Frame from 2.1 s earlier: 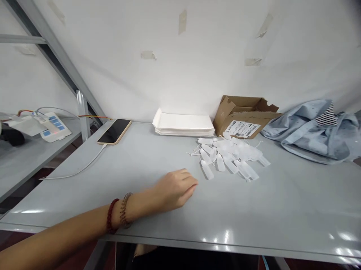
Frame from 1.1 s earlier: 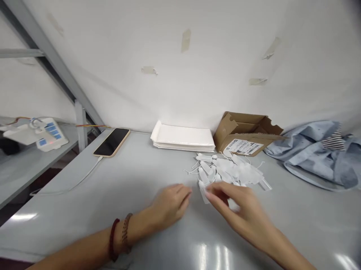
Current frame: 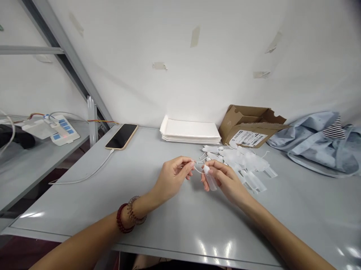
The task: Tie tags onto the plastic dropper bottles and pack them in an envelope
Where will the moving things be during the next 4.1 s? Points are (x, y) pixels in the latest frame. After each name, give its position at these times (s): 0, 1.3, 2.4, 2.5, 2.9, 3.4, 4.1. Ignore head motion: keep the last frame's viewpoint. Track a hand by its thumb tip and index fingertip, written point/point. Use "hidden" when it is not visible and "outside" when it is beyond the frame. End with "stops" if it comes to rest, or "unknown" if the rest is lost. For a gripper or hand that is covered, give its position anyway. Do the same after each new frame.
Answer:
left hand: (195, 164)/(196, 166) (199, 170)/(199, 167) (196, 170)/(197, 166) (196, 170)/(197, 166) (197, 170)/(198, 167) (197, 171)/(198, 168) (197, 173)/(196, 170)
right hand: (206, 168)/(204, 171) (207, 176)/(201, 177) stops

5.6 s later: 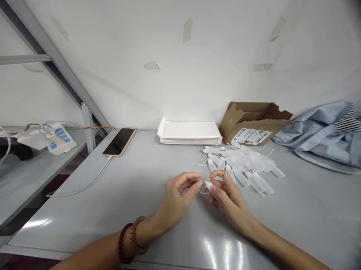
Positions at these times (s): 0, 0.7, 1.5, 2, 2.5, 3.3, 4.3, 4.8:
translucent plastic dropper bottle: (213, 190) (212, 186) (205, 183) (211, 190) (207, 189) (169, 194) (167, 197) (167, 197)
translucent plastic dropper bottle: (212, 166) hidden hidden hidden hidden (212, 169) (210, 175) (210, 184)
left hand: (201, 184)/(202, 179) (198, 183)/(202, 175) (195, 179)/(200, 172) (197, 184)/(202, 176) (198, 185)/(201, 177) (171, 177)/(171, 180) (184, 163)/(189, 169) (190, 174)/(191, 172)
right hand: (211, 182)/(209, 180) (208, 181)/(207, 174) (204, 178)/(204, 171) (208, 181)/(209, 173) (206, 182)/(207, 175) (214, 168)/(213, 169) (208, 178)/(208, 172) (207, 187)/(210, 182)

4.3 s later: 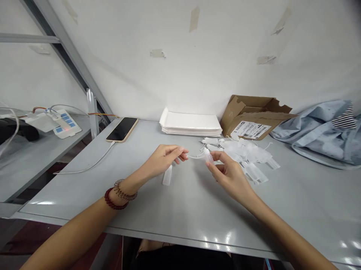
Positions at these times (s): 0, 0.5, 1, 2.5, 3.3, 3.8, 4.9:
translucent plastic dropper bottle: (209, 157) (209, 165) (206, 175) (206, 175) (206, 178) (204, 180) (186, 183)
left hand: (185, 148)/(189, 154) (191, 157)/(191, 156) (195, 164)/(196, 163) (196, 166)/(196, 164) (197, 169)/(197, 168) (197, 174)/(200, 173) (187, 170)/(188, 168)
right hand: (207, 162)/(208, 158) (206, 170)/(208, 166) (205, 181)/(203, 180) (206, 183)/(205, 183) (204, 184)/(207, 185) (204, 187)/(204, 188) (211, 152)/(210, 149)

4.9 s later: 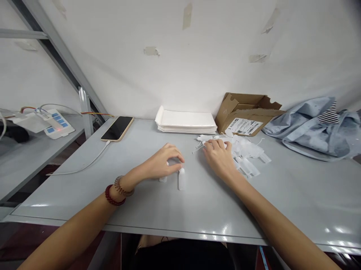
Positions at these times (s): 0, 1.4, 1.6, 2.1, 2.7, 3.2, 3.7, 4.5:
translucent plastic dropper bottle: (182, 179) hidden (171, 175) stops
translucent plastic dropper bottle: (209, 147) (203, 151) (202, 151) (203, 149) (198, 154) (198, 153) (198, 154) (197, 159)
left hand: (183, 167)/(184, 165) (190, 163)/(190, 172) (186, 163)/(188, 160) (193, 164)/(191, 172) (183, 153)/(186, 155) (185, 153)/(186, 157) (185, 154)/(186, 158) (183, 158)/(185, 164)
right hand: (206, 148)/(205, 146) (205, 155)/(207, 151) (205, 154)/(211, 158) (206, 154)/(211, 158) (203, 160)/(199, 152) (203, 159)/(199, 153) (204, 159)/(198, 153) (205, 164)/(193, 158)

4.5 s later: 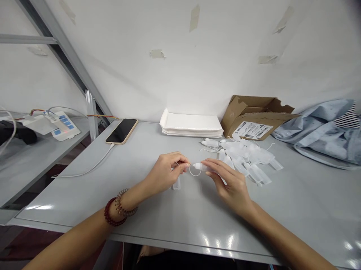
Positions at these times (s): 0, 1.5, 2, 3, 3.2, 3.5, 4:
translucent plastic dropper bottle: (205, 167) (199, 173) (204, 170) (201, 171) stops
left hand: (189, 164)/(191, 170) (190, 161)/(189, 160) (192, 160)/(191, 156) stops
right hand: (212, 171)/(200, 164) (197, 179)/(194, 168) (202, 175)/(197, 165) stops

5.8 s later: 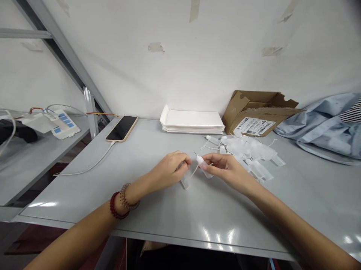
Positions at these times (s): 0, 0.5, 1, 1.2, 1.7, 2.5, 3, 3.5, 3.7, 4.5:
translucent plastic dropper bottle: (204, 167) (212, 154) (213, 154) (213, 153) (205, 164) (205, 164) (204, 167) stops
left hand: (185, 163)/(192, 168) (195, 165)/(196, 161) (197, 163)/(196, 164) (195, 162)/(195, 164) (190, 153)/(191, 153) (191, 156)/(193, 157) (190, 160)/(193, 164) (191, 162)/(194, 166) (191, 162)/(194, 167) (191, 159)/(194, 162)
right hand: (202, 165)/(196, 164) (211, 152)/(208, 151) (212, 151)/(209, 149) (212, 153)/(209, 150) (200, 167)/(197, 162) (201, 167)/(198, 165) (200, 168)/(197, 168) (200, 170)/(197, 170) stops

